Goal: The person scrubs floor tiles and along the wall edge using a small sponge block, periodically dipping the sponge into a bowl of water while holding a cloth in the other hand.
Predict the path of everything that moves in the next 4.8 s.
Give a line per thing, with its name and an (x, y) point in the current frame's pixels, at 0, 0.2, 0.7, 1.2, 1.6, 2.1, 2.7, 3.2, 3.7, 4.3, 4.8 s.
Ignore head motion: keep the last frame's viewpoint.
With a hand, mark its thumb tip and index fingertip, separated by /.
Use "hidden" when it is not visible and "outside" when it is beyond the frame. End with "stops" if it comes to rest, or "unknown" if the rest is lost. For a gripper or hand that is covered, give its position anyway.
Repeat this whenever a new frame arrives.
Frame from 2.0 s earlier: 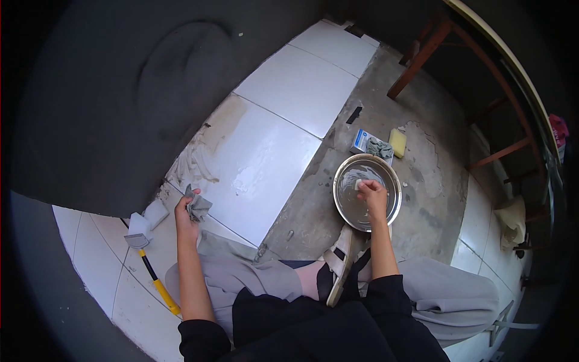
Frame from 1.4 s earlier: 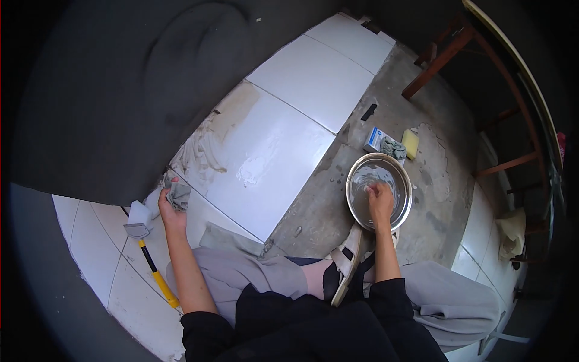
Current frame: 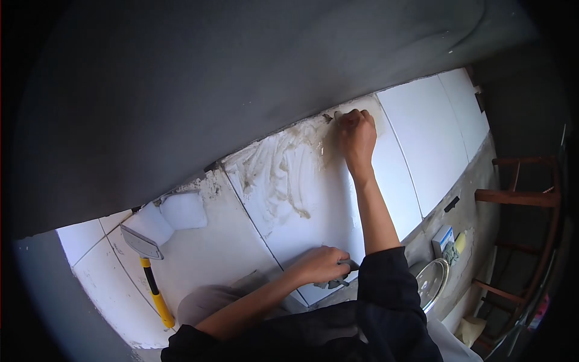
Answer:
small white sponge block: (337, 116) (338, 129) (309, 127) (304, 125) (298, 135) (300, 128) (302, 139) (307, 170) (312, 164) (311, 155) (315, 180)
right hand: (345, 122)/(345, 122) (345, 133)/(345, 132) (320, 128)/(320, 126) (314, 128)/(312, 127) (311, 136)/(308, 135) (311, 127)/(308, 123) (313, 141)/(312, 139) (318, 176)/(316, 176) (322, 169)/(321, 169) (320, 158)/(321, 159) (322, 186)/(325, 185)

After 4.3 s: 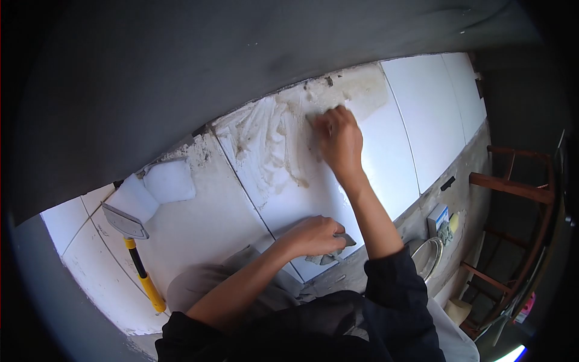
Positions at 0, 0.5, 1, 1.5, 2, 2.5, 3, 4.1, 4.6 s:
small white sponge block: (311, 119) (315, 146) (313, 147) (309, 127) (320, 84) (284, 98) (302, 86) (308, 84) (313, 83)
right hand: (321, 123)/(322, 124) (323, 153)/(325, 152) (323, 155)/(323, 155) (320, 132)/(320, 133) (323, 90)/(326, 90) (299, 95)/(302, 95) (313, 88)/(311, 85) (315, 84)/(314, 80) (318, 83)/(318, 80)

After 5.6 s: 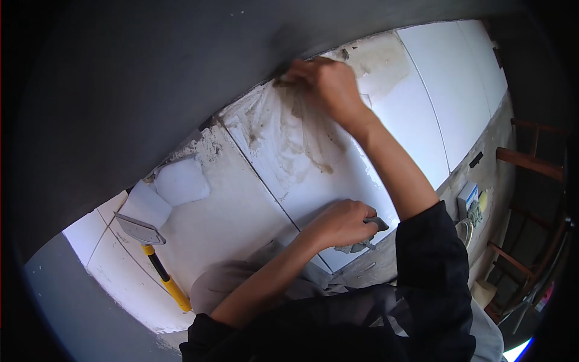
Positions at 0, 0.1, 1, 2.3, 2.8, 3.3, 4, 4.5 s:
small white sponge block: (280, 81) (273, 83) (297, 87) (330, 60) (327, 67) (334, 98) (332, 74) (338, 72)
right hand: (302, 77)/(295, 74) (292, 82)/(284, 78) (311, 89)/(307, 85) (341, 63)/(341, 63) (337, 74)/(339, 74) (343, 101)/(347, 103) (344, 79)/(344, 82) (348, 75)/(351, 78)

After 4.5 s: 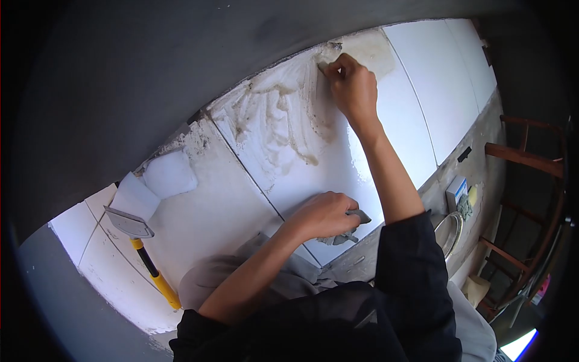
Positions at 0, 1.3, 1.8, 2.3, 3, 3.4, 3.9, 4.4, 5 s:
small white sponge block: (323, 67) (321, 53) (329, 47) (314, 61) (318, 87) (324, 99) (325, 75) (323, 86) (334, 140)
right hand: (333, 69)/(335, 72) (327, 54)/(331, 55) (337, 50)/(337, 48) (325, 65)/(323, 64) (328, 88)/(331, 91) (331, 99)/(337, 105) (333, 81)/(338, 84) (328, 86)/(335, 91) (343, 138)/(346, 139)

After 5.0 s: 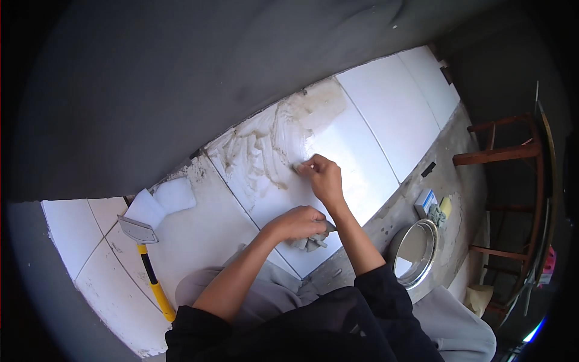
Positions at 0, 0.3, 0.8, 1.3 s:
small white sponge block: (298, 168) (407, 220) (409, 249) (411, 247)
crumpled grey cloth: (312, 239) (315, 238) (294, 237) (236, 223)
left hand: (322, 230)/(324, 233) (320, 234)/(323, 236) (298, 231)/(308, 229) (224, 208)/(239, 196)
right hand: (304, 166)/(307, 167) (411, 221)/(410, 219) (407, 251)/(415, 248) (412, 249)/(414, 246)

